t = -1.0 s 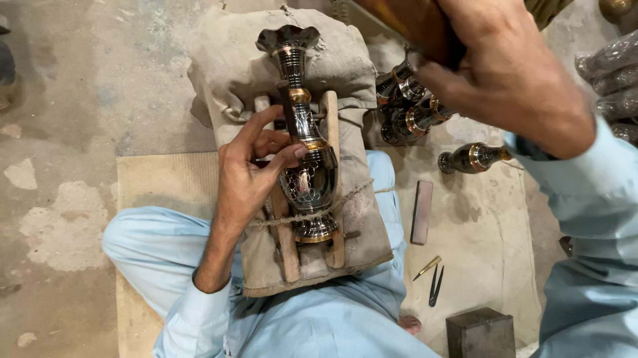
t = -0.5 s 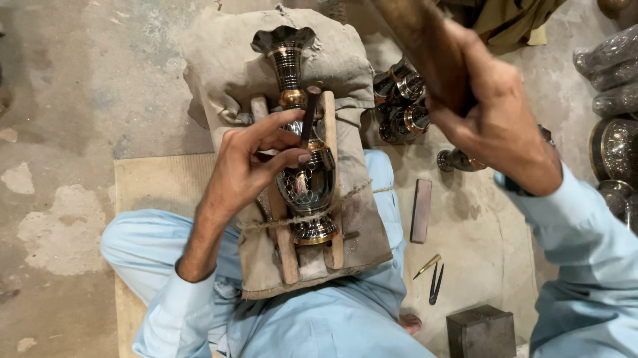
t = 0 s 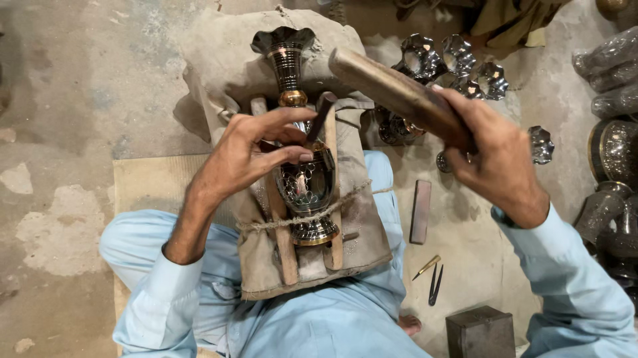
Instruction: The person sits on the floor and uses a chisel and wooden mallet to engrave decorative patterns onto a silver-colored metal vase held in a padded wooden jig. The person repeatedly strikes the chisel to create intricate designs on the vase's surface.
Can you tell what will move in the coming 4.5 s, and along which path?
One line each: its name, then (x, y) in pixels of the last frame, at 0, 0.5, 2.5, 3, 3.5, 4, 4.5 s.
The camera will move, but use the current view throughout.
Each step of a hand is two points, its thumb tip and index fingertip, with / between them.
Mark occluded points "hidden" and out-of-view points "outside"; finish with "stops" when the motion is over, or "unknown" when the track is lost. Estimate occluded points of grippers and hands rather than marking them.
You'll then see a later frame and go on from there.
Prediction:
dark metal chisel: (318, 120) (331, 145) (272, 119) (265, 125) (264, 135) (248, 124) (252, 122)
wooden mallet stick: (404, 96) (472, 91) (313, 51) (295, 61) (295, 45) (295, 27) hidden
left hand: (303, 151)/(313, 110) (306, 166)/(332, 131) (289, 151)/(268, 116) (287, 155)/(263, 124) (286, 159)/(258, 131) (274, 149)/(249, 124) (277, 148)/(249, 118)
right hand: (450, 144)/(434, 92) (448, 152)/(462, 111) (391, 46)/(351, 4) (381, 41)/(337, 4) unknown

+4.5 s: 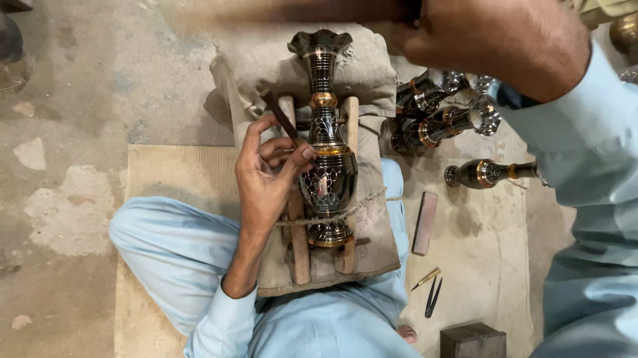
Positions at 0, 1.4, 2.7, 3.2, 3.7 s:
dark metal chisel: (284, 120) (357, 162) (286, 126) (276, 127) (295, 122)
wooden mallet stick: hidden (490, 150) (334, 48) (308, 47) hidden
left hand: (307, 149)/(281, 117) (327, 175)/(353, 154) (308, 154)/(287, 124) (302, 152)/(279, 127) (312, 153)/(293, 123)

